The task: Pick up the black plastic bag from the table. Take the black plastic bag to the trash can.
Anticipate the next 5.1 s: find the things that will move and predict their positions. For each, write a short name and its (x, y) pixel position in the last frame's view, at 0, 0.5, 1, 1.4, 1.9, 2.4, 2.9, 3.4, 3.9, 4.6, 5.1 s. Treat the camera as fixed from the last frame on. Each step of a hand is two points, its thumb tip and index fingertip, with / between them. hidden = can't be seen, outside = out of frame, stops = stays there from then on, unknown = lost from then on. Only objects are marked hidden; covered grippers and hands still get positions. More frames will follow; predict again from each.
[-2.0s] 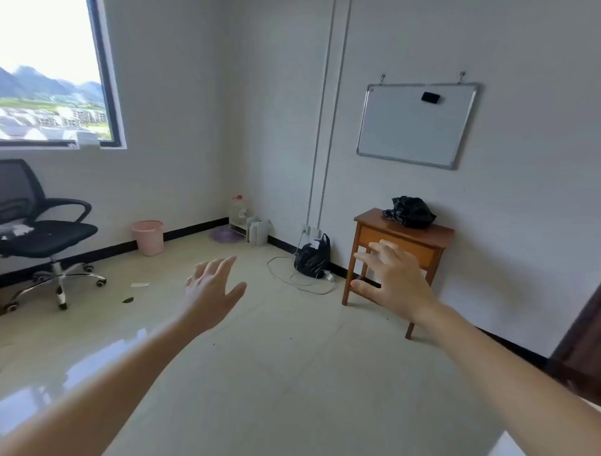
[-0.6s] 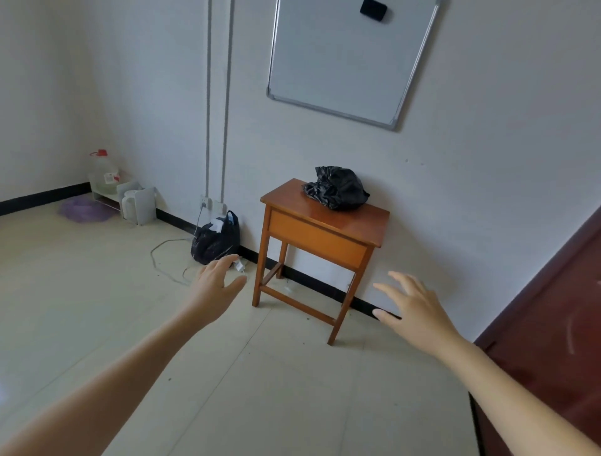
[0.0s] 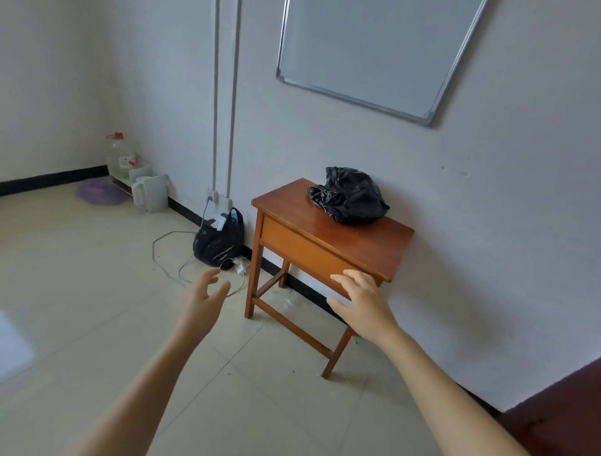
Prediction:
black plastic bag: (349, 196) (349, 196) (349, 196) (349, 196) (350, 195) (341, 199) (339, 203) (338, 204) (284, 194) (154, 226) (67, 216)
left hand: (227, 281)/(222, 269) (274, 217)/(268, 214) (311, 202)/(302, 200) (330, 200)/(318, 199) (340, 196)/(327, 190) (312, 199)/(317, 199) (329, 169)/(318, 161) (312, 211)/(312, 207) (241, 209)/(242, 209) (107, 255)/(73, 237) outside
right hand: (328, 295)/(330, 273) (341, 231)/(342, 221) (354, 225)/(354, 218) (350, 218)/(352, 210) (347, 217)/(351, 199) (348, 205)/(346, 183) (357, 217)/(352, 208) (366, 219)/(359, 208) (310, 190)/(304, 188) (182, 193)/(169, 191) (90, 180)/(74, 177)

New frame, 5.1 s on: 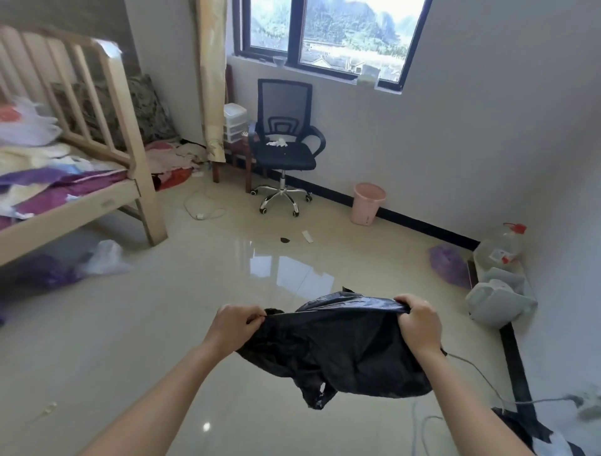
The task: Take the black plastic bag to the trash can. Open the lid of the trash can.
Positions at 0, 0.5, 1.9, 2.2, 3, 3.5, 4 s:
black plastic bag: (335, 346) (310, 232) (354, 150) (354, 152) (372, 157) (363, 176) (361, 212)
left hand: (258, 317)/(262, 319) (258, 216)/(260, 220) (329, 140)/(330, 142) (336, 143)/(338, 145) (356, 151)/(358, 151) (351, 169)/(351, 172) (349, 206)/(349, 208)
right hand: (405, 317)/(394, 299) (354, 220)/(346, 214) (379, 154)/(377, 153) (381, 159)/(379, 160) (393, 164)/(391, 166) (382, 182)/(380, 184) (372, 216)/(374, 215)

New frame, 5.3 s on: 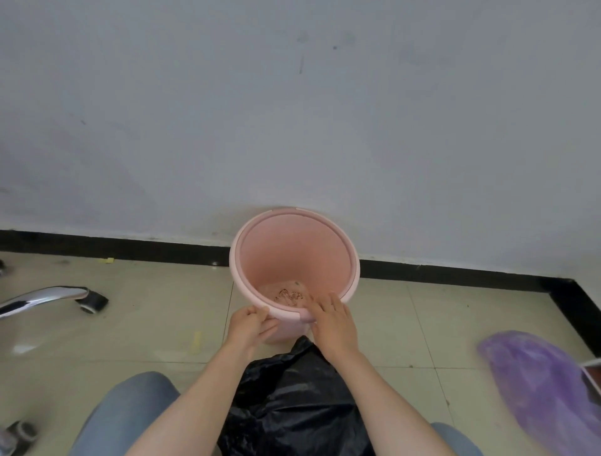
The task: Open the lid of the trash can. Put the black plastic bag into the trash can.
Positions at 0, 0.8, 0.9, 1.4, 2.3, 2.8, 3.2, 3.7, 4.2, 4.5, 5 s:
black plastic bag: (296, 404) (296, 404) (296, 404) (296, 404) (296, 404) (296, 404) (296, 404) (296, 404) (298, 450) outside (372, 429)
pink ring lid of trash can: (294, 262) (300, 268) (298, 269) (281, 283) (290, 280) (297, 201) (307, 170) (314, 167) stops
left hand: (267, 310)/(271, 312) (263, 310)/(266, 308) (261, 311)/(265, 310) (245, 323)/(249, 317) (241, 321)/(247, 318) (241, 321)/(244, 317) (242, 320)/(245, 317) (243, 318)/(248, 313) (271, 368)/(262, 357) (285, 415)/(276, 403) (348, 398)/(347, 393)
right hand: (315, 317)/(305, 294) (315, 348)/(308, 328) (309, 327)/(306, 310) (294, 281)/(294, 246) (281, 339)/(288, 332) (312, 188)/(316, 166) (325, 166)/(336, 119) (329, 229)/(338, 197) (323, 381)/(343, 357) (328, 448)/(325, 400) (443, 435)/(427, 415)

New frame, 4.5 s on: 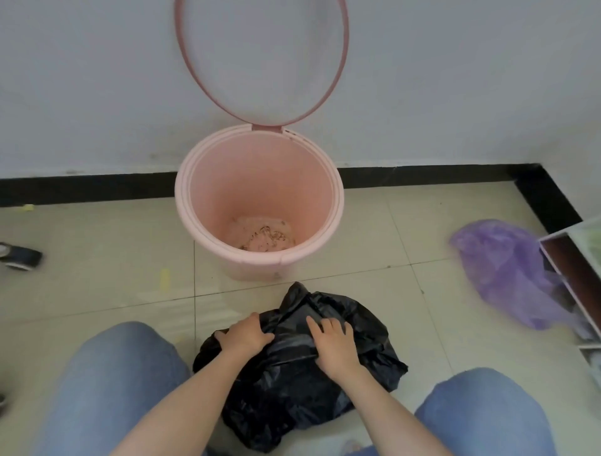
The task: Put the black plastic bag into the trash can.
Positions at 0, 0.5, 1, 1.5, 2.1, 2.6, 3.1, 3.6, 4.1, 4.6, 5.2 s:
black plastic bag: (296, 367) (359, 331) (526, 190) (290, 168) (230, 253) (219, 262) (234, 301) (215, 292) (221, 270) (241, 254) (246, 234)
pink ring lid of trash can: (261, 42) (261, 42) (261, 42) (261, 42) (261, 42) (261, 42) (261, 42) (261, 42) (261, 42) (261, 42) (260, 122)
left hand: (272, 332)/(260, 323) (332, 307)/(332, 302) (386, 147)/(404, 137) (81, 184)/(85, 179) (68, 245)/(54, 253) (61, 191)/(68, 141) (183, 174)/(193, 179) (226, 197)/(177, 103) (206, 200)/(216, 210) (222, 212)/(213, 231) (223, 188)/(227, 185)
right hand: (318, 351)/(310, 311) (424, 322)/(409, 308) outside/(596, 169) (428, 175)/(417, 142) (235, 128)/(222, 120) (289, 147)/(268, 141) (322, 147)/(295, 144) (258, 143)/(233, 120) (292, 197)/(323, 182) (312, 117)/(330, 121) (297, 152)/(332, 119)

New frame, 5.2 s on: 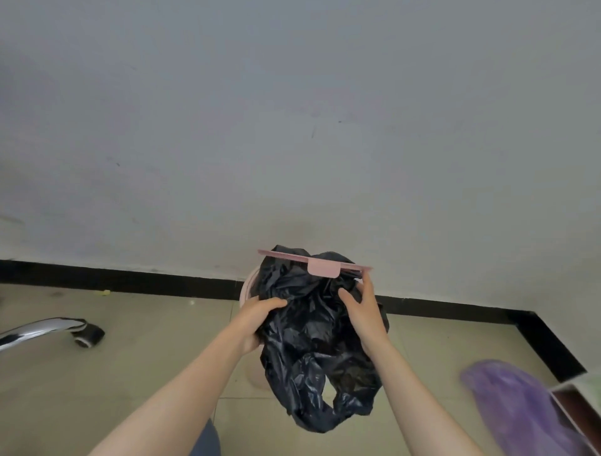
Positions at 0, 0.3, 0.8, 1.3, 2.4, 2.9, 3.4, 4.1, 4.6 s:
black plastic bag: (317, 334) (317, 323) (314, 322) (292, 348) (279, 337) (273, 327) (277, 328) (282, 324) (283, 324)
pink ring lid of trash can: (316, 262) (315, 234) (318, 209) (294, 219) stops
left hand: (291, 302)/(289, 300) (274, 298)/(275, 300) (274, 300)/(253, 300) (240, 347)/(242, 348) (260, 299)/(253, 290) (217, 290)/(203, 273) (269, 365)/(268, 334) (214, 303)/(221, 300) (263, 363)/(262, 356)
right hand: (339, 285)/(362, 267) (347, 253)/(360, 230) (348, 232)/(353, 210) (306, 288)/(300, 282) (304, 287)/(316, 261) (318, 324)/(309, 314) (317, 327)/(311, 310) (332, 349)/(310, 329) (346, 325)/(329, 315)

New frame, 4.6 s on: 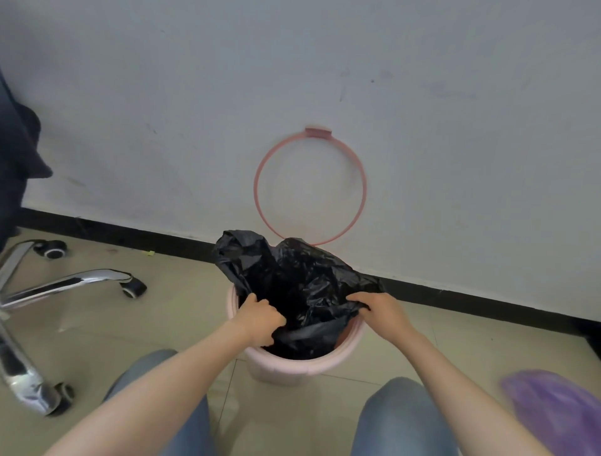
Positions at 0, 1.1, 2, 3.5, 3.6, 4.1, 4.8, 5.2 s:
black plastic bag: (296, 296) (302, 304) (296, 303) (291, 313) (292, 317) (295, 307) (296, 300) (288, 300)
left hand: (272, 331)/(273, 325) (325, 379)/(332, 337) (324, 361)/(336, 324) (248, 376)/(250, 374) (250, 379)/(252, 376) (248, 361)/(250, 350) (240, 357)/(234, 355) (233, 351)/(234, 345)
right hand: (362, 306)/(345, 293) (361, 324)/(365, 318) (340, 311)/(351, 287) (347, 309)/(345, 281) (347, 310)/(345, 282) (321, 361)/(321, 347) (351, 362)/(343, 360) (335, 303)/(355, 277)

